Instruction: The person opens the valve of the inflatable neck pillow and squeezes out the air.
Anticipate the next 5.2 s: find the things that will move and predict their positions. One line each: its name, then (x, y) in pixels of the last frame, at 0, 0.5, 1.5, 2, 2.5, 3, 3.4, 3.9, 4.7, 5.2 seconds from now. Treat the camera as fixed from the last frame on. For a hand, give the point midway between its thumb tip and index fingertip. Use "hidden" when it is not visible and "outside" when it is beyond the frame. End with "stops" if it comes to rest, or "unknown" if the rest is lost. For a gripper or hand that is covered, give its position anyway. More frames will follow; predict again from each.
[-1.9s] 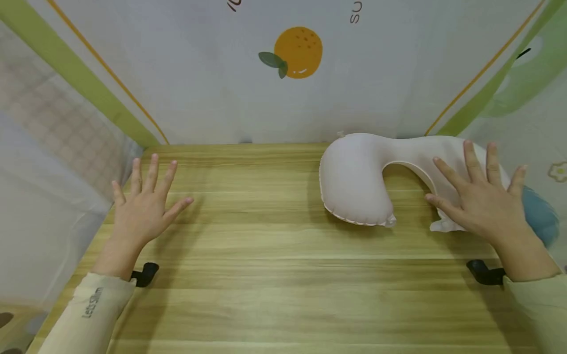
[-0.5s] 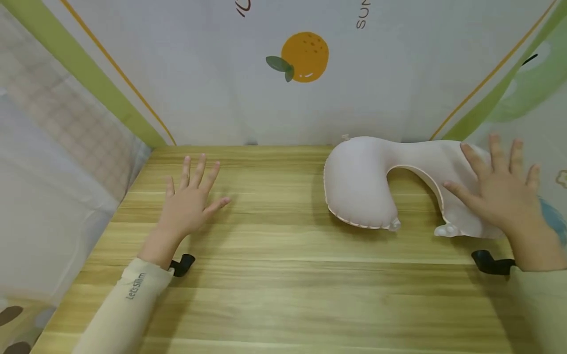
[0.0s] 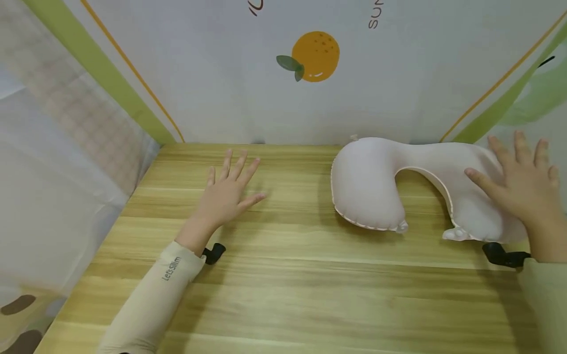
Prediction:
pale pink inflatable neck pillow: (419, 156) (419, 156) (421, 157) (422, 157) (417, 157) (411, 158) (404, 158) (395, 159) (379, 164) (365, 165)
left hand: (260, 176) (286, 173) (341, 177) (344, 176) (339, 177) (334, 179) (327, 180) (318, 183) (298, 188) (285, 193)
right hand: (480, 152) (487, 154) (492, 158) (488, 161) (481, 162) (474, 163) (466, 164) (455, 167) (439, 176) (430, 181)

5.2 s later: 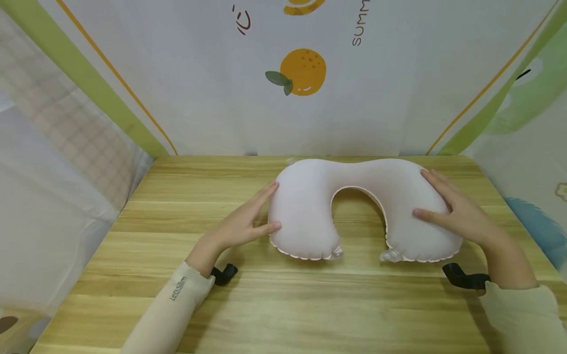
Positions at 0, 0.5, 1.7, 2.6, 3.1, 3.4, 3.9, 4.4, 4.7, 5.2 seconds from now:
pale pink inflatable neck pillow: (353, 175) (343, 177) (319, 188) (315, 196) stops
left hand: (275, 203) (263, 209) (230, 230) (225, 238) (222, 225) (217, 210) (223, 189) (238, 175) stops
right hand: (417, 190) (405, 196) (383, 220) (383, 231) (385, 219) (383, 205) (358, 180) (317, 169) (293, 169) (271, 172)

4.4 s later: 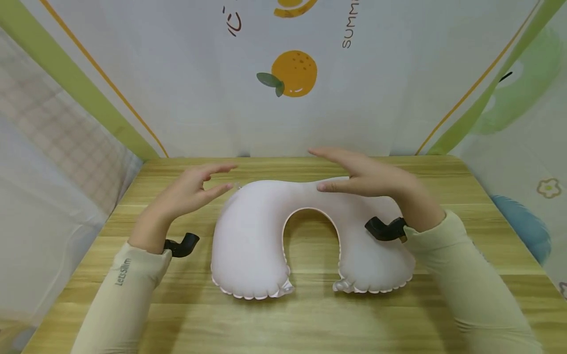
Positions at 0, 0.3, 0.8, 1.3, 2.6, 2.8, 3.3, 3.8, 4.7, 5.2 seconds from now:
pale pink inflatable neck pillow: (309, 195) (309, 195) (309, 195) (309, 195) (278, 217) stops
left hand: (230, 177) (234, 176) (234, 179) (236, 183) (232, 187) (232, 187) (233, 185) (232, 188) stops
right hand: (309, 169) (285, 170) (263, 173) (253, 184) (241, 198) stops

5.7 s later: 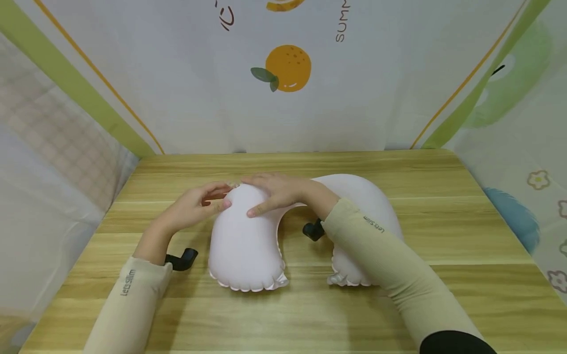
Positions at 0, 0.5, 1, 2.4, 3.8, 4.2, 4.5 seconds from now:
pale pink inflatable neck pillow: (274, 213) (274, 216) (273, 218) (272, 224) (275, 223) (272, 230) (272, 232)

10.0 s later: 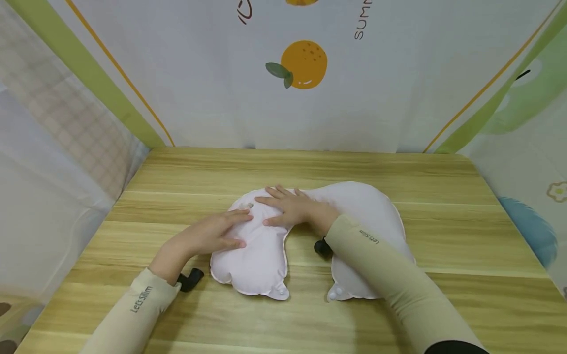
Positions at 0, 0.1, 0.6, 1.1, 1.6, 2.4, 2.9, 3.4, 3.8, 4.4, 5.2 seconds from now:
pale pink inflatable neck pillow: (281, 231) (281, 231) (280, 232) (279, 234) (282, 231) (312, 204) (312, 204) (310, 202) stops

